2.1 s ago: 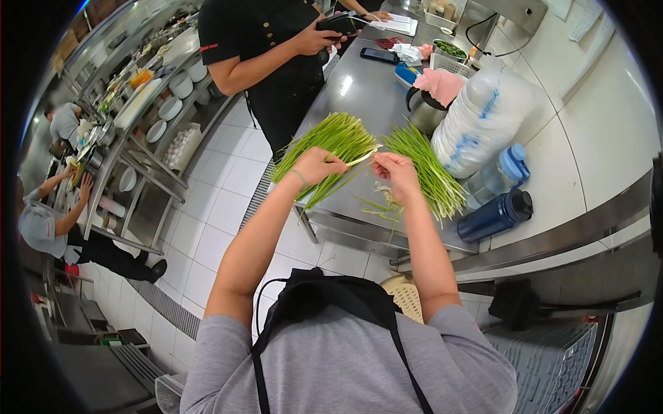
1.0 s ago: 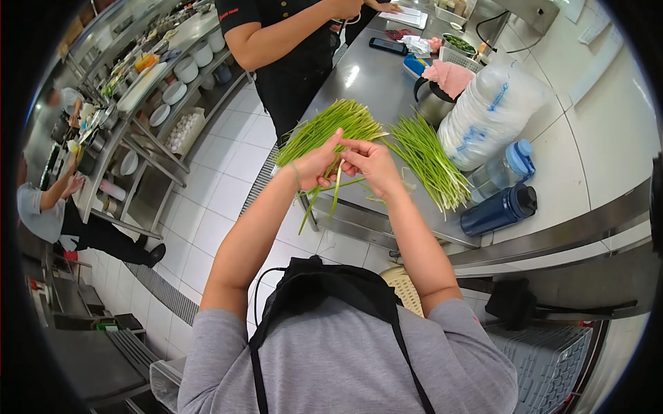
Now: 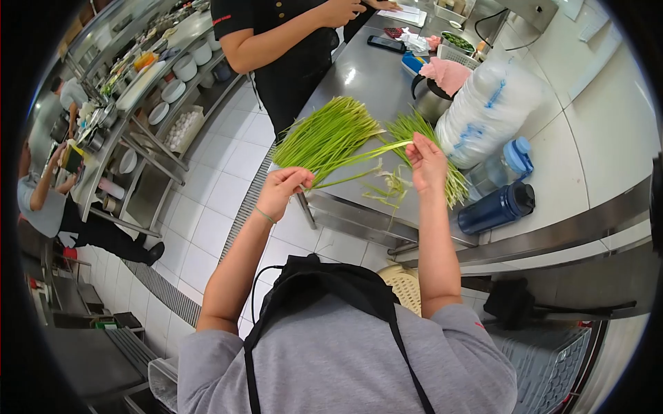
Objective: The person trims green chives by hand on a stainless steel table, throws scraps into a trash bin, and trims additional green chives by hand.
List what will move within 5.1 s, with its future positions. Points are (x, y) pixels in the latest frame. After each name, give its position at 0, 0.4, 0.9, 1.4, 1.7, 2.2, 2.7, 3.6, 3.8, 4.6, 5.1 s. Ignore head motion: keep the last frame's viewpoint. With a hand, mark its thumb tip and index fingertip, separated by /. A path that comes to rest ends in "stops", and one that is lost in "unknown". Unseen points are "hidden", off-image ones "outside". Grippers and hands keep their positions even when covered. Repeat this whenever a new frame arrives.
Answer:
green chive stalk: (360, 157) (427, 153) (439, 162) hidden hidden hidden hidden hidden hidden hidden hidden
bunch of chive scraps: (387, 189) (387, 189) (387, 189) (387, 189) (386, 179) (376, 174) (251, 194) outside outside outside outside
left hand: (306, 172)/(312, 177) (269, 171)/(277, 171) (260, 187)/(265, 186) (341, 177)/(339, 173) (360, 174)/(360, 167) (375, 173)/(376, 170) (259, 188)/(259, 185) outside outside outside (184, 409)/(181, 407)
right hand: (418, 135)/(415, 132) (462, 155)/(462, 153) (470, 168)/(471, 168) (402, 184)/(417, 178) (383, 200)/(408, 179) (377, 179)/(376, 173) (265, 192)/(261, 186) outside outside outside outside

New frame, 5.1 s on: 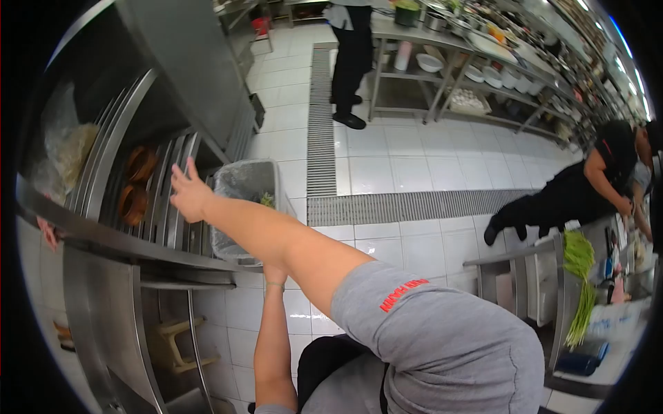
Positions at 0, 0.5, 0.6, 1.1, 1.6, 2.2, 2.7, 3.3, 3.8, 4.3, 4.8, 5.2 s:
green chive stalk: hidden hidden hidden hidden hidden (594, 279) (598, 283) (587, 277) (585, 266) (589, 285) stops
left hand: (284, 245)/(279, 237) (349, 225)/(349, 217) (370, 219)/(369, 211) (551, 231)/(550, 222) (576, 255)/(578, 251) (586, 259)/(586, 256) (600, 283)/(597, 283) (588, 280)/(585, 279) (586, 268)/(585, 266) (592, 284)/(589, 285) (590, 281)/(591, 278) (591, 285)/(590, 284)
right hand: (184, 204)/(178, 197) (497, 263)/(496, 263) (539, 294)/(538, 292) (578, 293)/(578, 292) (587, 280)/(589, 276) (600, 290)/(600, 290) (605, 289)/(608, 286) (591, 285)/(589, 285) (587, 290)/(585, 291) (596, 287)/(594, 286) (597, 297)/(595, 297) (596, 297)/(594, 297)

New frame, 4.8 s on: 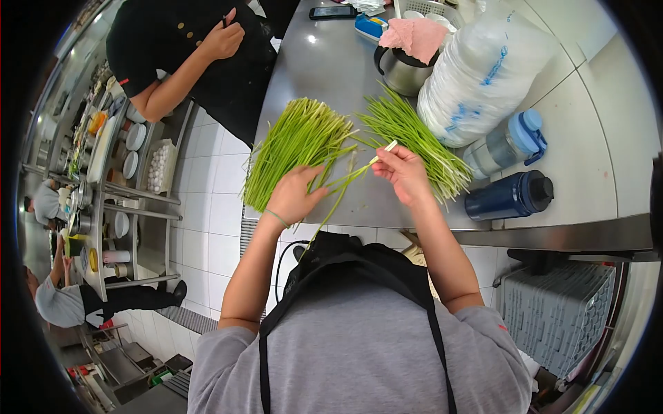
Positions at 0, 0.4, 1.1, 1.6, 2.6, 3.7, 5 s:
green chive stalk: (352, 176) (346, 185) (327, 177) (324, 175) (338, 181) hidden hidden
left hand: (328, 182)/(327, 170) (343, 169)/(344, 164) (341, 153)/(345, 155) (334, 152)/(345, 155) (341, 179)/(334, 180) (382, 128)/(380, 130) (389, 122)/(389, 128)
right hand: (381, 148)/(380, 150) (374, 165)/(374, 165) (341, 181)/(343, 184) (355, 158)/(355, 151) (361, 179)/(361, 172) (393, 123)/(397, 124) (398, 129)/(400, 126)

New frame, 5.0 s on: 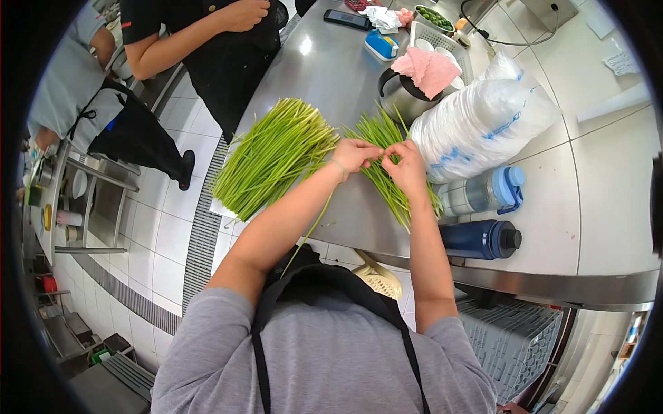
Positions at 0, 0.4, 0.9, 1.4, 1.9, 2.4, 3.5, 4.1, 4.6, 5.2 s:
left hand: (380, 146)/(378, 152) (348, 124)/(352, 127) (337, 121)/(339, 130) (372, 136)/(370, 133) (361, 126)/(364, 127) (367, 130)/(367, 133) (357, 128)/(355, 131) (346, 124)/(345, 128) (356, 150)/(349, 150) (354, 147)/(355, 146)
right hand: (387, 156)/(390, 152) (386, 151)/(387, 144) (362, 130)/(364, 128) (372, 127)/(372, 126) (375, 139)/(377, 138) (374, 139)/(375, 137) (377, 155)/(378, 152) (363, 158)/(365, 155) (370, 155)/(373, 153) (373, 151)/(376, 152)

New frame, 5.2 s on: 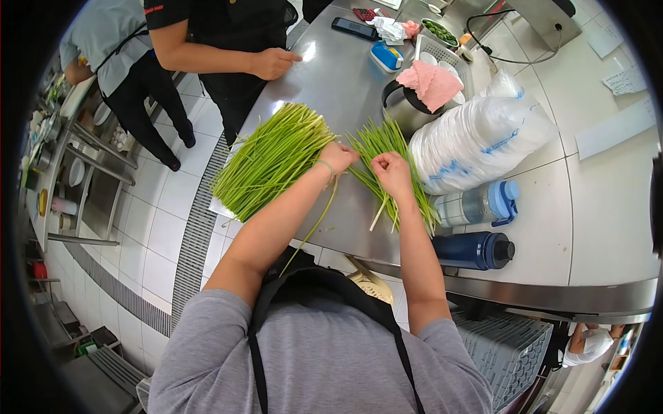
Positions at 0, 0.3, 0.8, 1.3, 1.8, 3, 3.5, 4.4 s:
long thin chive leaf: (320, 216) (320, 216) (320, 216) (320, 216) (320, 216) (276, 222) hidden hidden
green chive stalks: hidden hidden hidden hidden hidden (295, 191) (300, 191) (324, 180)
left hand: (356, 155)/(357, 154) (356, 138)/(353, 138) (348, 139)/(345, 141) (349, 144)/(347, 147) (362, 156)/(356, 160) (297, 182)/(301, 192) (295, 192)/(293, 206) (334, 180)/(327, 181)
right hand: (374, 160)/(377, 161) (377, 159)/(377, 157) (364, 167)/(366, 166) (362, 167)/(363, 166) (365, 164)/(366, 163) (334, 176)/(330, 166) (343, 181)/(342, 173) (372, 168)/(364, 166)

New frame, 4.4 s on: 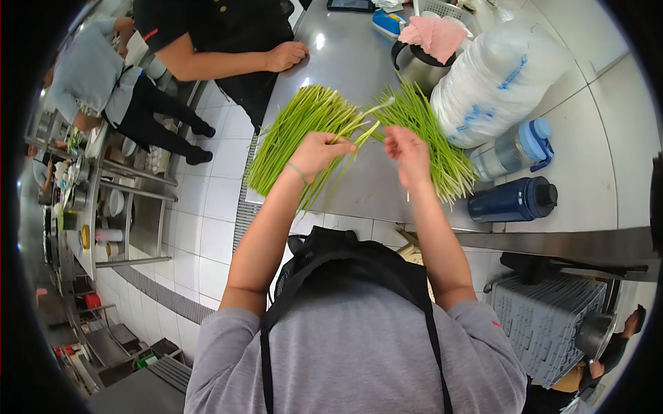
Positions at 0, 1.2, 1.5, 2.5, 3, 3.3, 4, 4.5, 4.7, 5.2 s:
green chive stalks: (347, 148) (368, 160) (438, 164) hidden hidden hidden hidden hidden hidden hidden
green chive stalk: hidden hidden hidden (308, 129) (289, 132) (326, 119) (334, 132) (322, 114) (318, 123) (331, 99)
left hand: (356, 146)/(351, 149) (351, 176)/(342, 176) (314, 134)/(312, 141) (314, 128)/(311, 142) (306, 134)/(305, 138) (343, 122)/(344, 122) (346, 139)/(338, 136) (335, 119)/(330, 124) (333, 129)/(329, 131) (350, 107)/(350, 112)
right hand: (392, 128)/(385, 128) (406, 146)/(404, 149) (476, 162)/(472, 162) (366, 128)/(366, 128) (348, 115)/(350, 121) (357, 128)/(358, 132) (365, 158)/(370, 162) (352, 132)/(353, 140) (350, 130)/(352, 137) (356, 114)/(357, 120)

